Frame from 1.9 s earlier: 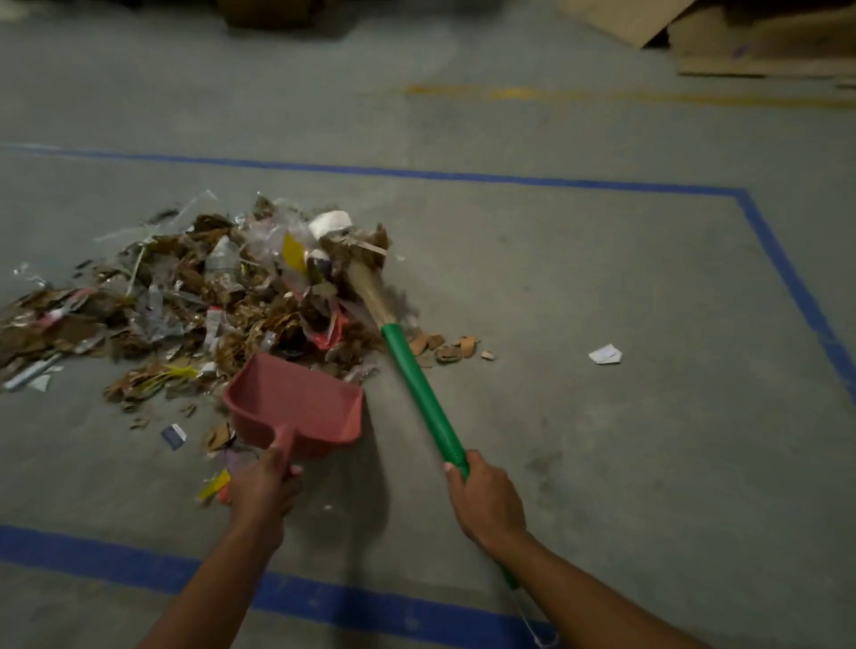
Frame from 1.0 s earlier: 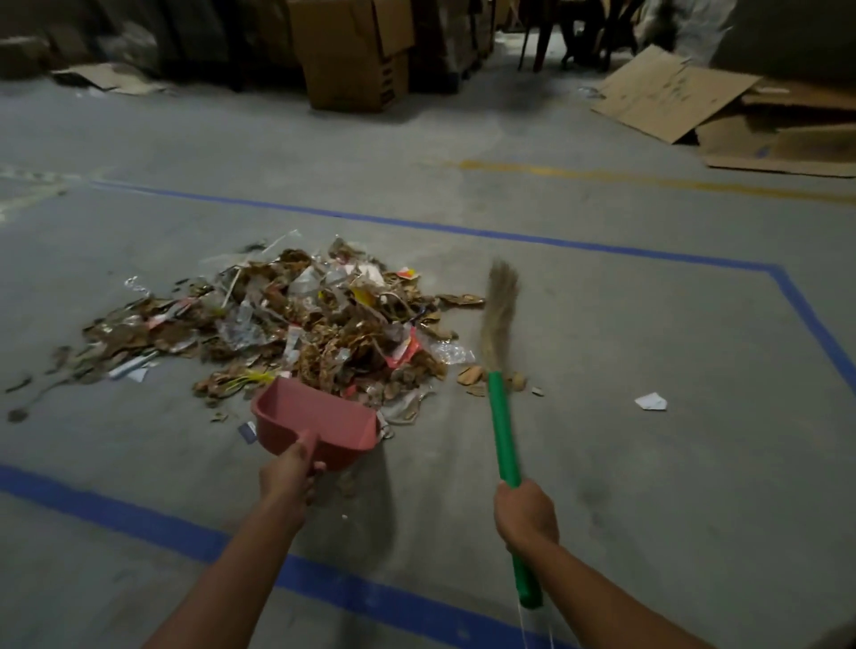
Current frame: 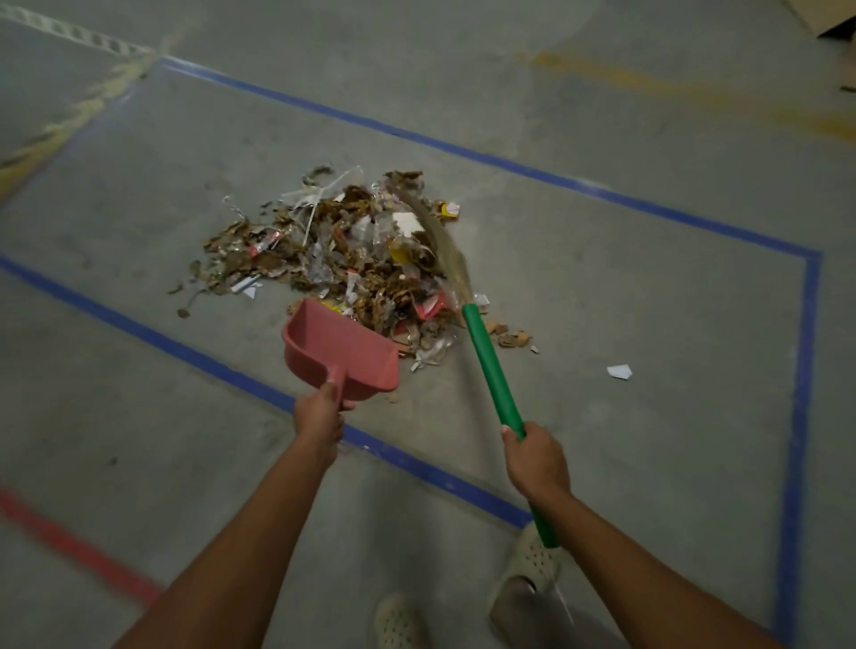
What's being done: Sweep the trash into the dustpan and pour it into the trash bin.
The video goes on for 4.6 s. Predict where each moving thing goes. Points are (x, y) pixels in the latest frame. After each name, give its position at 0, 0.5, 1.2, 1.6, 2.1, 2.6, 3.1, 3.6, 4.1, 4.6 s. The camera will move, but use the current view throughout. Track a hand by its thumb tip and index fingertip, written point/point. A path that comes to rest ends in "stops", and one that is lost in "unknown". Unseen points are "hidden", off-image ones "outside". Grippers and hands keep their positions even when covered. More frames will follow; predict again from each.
pink plastic dustpan: (341, 352) (374, 371) (392, 366) (378, 360) (400, 368) (401, 347) (399, 322) (396, 332) (402, 320) (405, 300)
grass broom with green handle: (480, 335) (647, 404) (537, 328) (524, 283) (502, 307) (481, 282) (474, 296) (467, 293) (457, 302) (472, 281)
pile of cardboard and plastic scraps: (350, 257) (394, 234) (384, 222) (366, 221) (378, 242) (373, 258) (370, 255) (374, 263) (369, 262) (365, 239)
left hand: (336, 378)/(345, 394) (367, 404)/(375, 419) (381, 422)/(390, 420) (380, 412)/(392, 409) (397, 388)/(399, 405) (391, 375)/(399, 385) (401, 331)/(409, 347) (397, 347)/(403, 352) (406, 319)/(411, 336) (411, 306)/(417, 318)
right hand: (506, 424)/(511, 440) (634, 482)/(636, 512) (587, 408)/(598, 427) (578, 354)/(589, 364) (527, 334)/(537, 339) (500, 304)/(506, 302) (492, 313)/(506, 315) (472, 306)/(478, 305) (457, 305)/(465, 302) (472, 285)/(487, 290)

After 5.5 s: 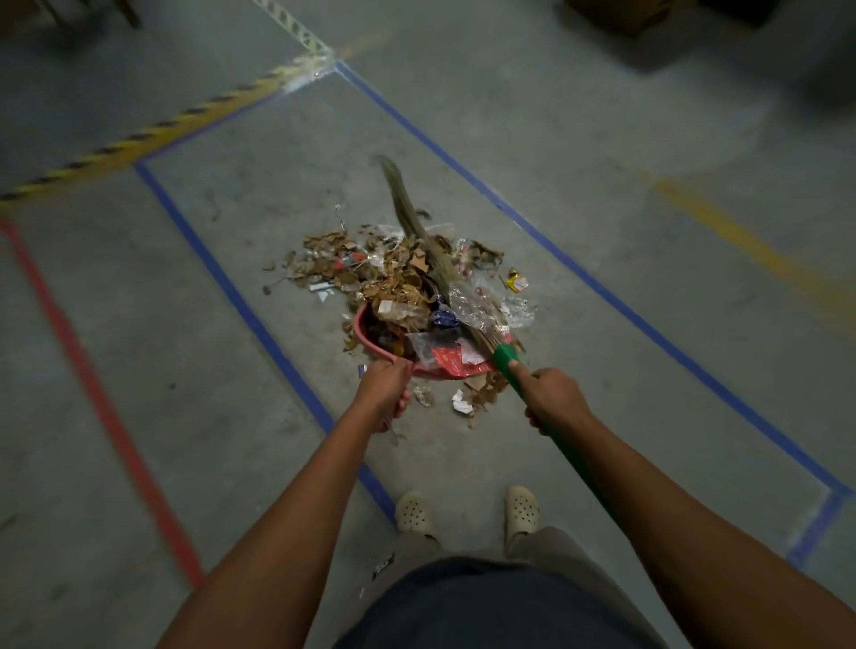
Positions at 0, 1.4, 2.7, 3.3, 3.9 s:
pink plastic dustpan: (412, 348) outside outside outside outside
grass broom with green handle: (503, 357) (412, 591) outside outside outside
left hand: (407, 365)/(409, 378) outside outside outside outside
right hand: (513, 361)/(521, 398) (424, 593)/(471, 591) outside outside outside

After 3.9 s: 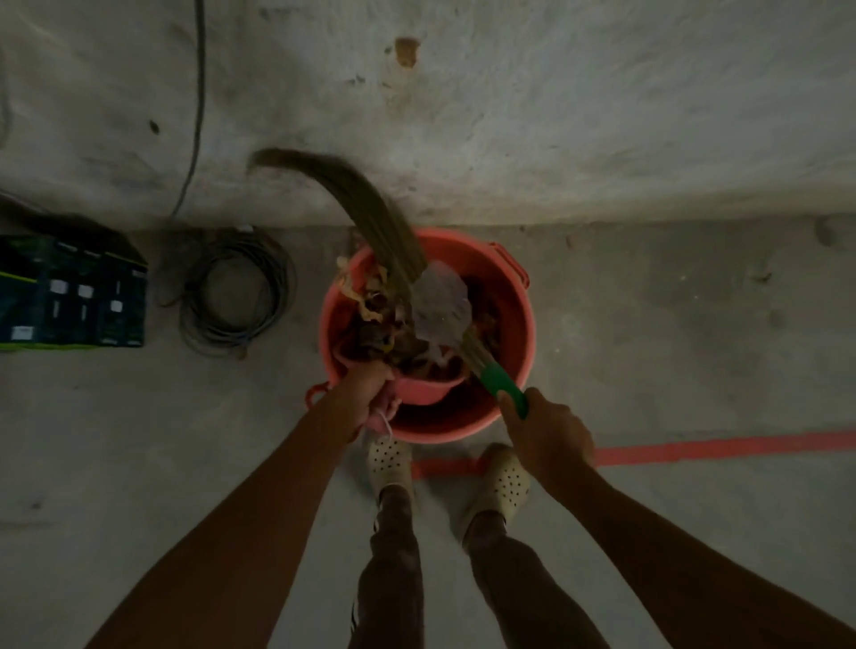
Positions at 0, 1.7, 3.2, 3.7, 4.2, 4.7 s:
pink plastic dustpan: (404, 375) (297, 360) hidden outside outside outside
grass broom with green handle: (495, 379) (600, 598) hidden outside outside outside
left hand: (391, 385)/(395, 389) (283, 418)/(262, 444) outside outside outside outside
right hand: (501, 392)/(521, 416) (624, 630)/outside unknown

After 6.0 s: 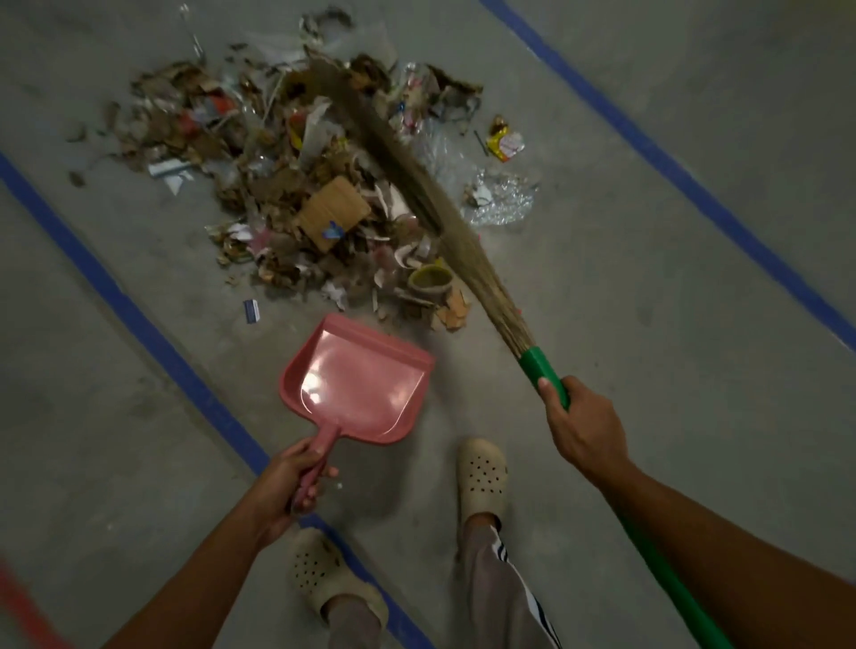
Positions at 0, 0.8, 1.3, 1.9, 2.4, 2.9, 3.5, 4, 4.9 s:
pink plastic dustpan: (357, 381) (361, 330) (328, 302) (332, 249) (308, 243) (18, 118) hidden hidden hidden
grass broom with green handle: (535, 364) (482, 266) (480, 244) (400, 260) (408, 271) (337, 191) hidden hidden hidden
pile of cardboard and plastic scraps: (314, 181) (326, 195) (310, 176) (287, 171) (225, 115) (313, 156) stops
left hand: (321, 455)/(334, 439) (338, 370)/(338, 375) (306, 337)/(304, 347) (327, 257)/(327, 286) (301, 256)/(295, 302) (4, 163)/(13, 293) unknown
right hand: (545, 379)/(556, 401) (488, 266)/(496, 297) (486, 245)/(490, 279) (402, 261)/(419, 291) (408, 270)/(429, 295) (335, 194)/(383, 281) unknown

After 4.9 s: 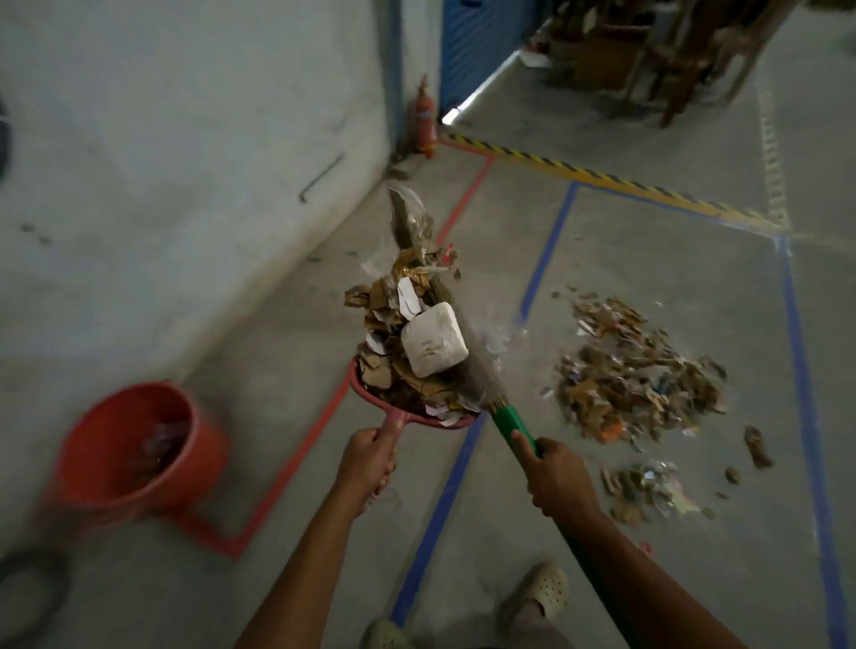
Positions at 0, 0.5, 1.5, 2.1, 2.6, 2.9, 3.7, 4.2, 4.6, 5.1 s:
pink plastic dustpan: (411, 395) (154, 468) (97, 435) (94, 445) (48, 446) (51, 440) (11, 434) outside outside (234, 371)
grass broom with green handle: (507, 420) (271, 439) (162, 388) (124, 395) (98, 383) (102, 371) (127, 366) (100, 409) (141, 420) (400, 485)
left hand: (403, 409)/(389, 449) (148, 490)/(150, 536) (92, 459)/(91, 476) (80, 460)/(79, 461) (40, 459)/(41, 463) (42, 450)/(48, 458) (20, 444)/(15, 444) outside outside/(23, 468) (223, 417)/(228, 459)
right hand: (511, 431)/(522, 467) (275, 449)/(302, 472) (163, 386)/(188, 395) (127, 395)/(138, 398) (102, 382)/(119, 384) (109, 371)/(123, 369) (136, 363)/(157, 364) (104, 409)/(131, 413) (143, 434)/(157, 455) (398, 507)/(403, 538)

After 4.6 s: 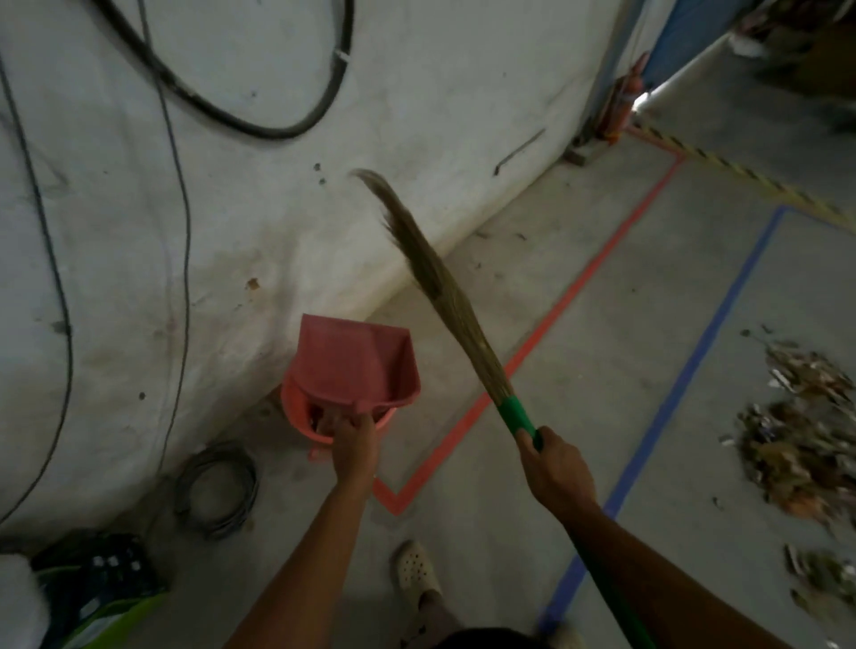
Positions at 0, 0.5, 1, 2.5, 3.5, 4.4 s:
pink plastic dustpan: (356, 364) (645, 396) outside (762, 509) (823, 546) (833, 500)
grass broom with green handle: (514, 413) outside outside outside (851, 614) outside
left hand: (363, 396)/(364, 418) (632, 443)/(615, 484) outside (748, 519)/(751, 528) (804, 545)/(802, 553) (820, 499)/(807, 508)
right hand: (520, 429)/(531, 455) outside outside outside (846, 612)/(834, 616) outside

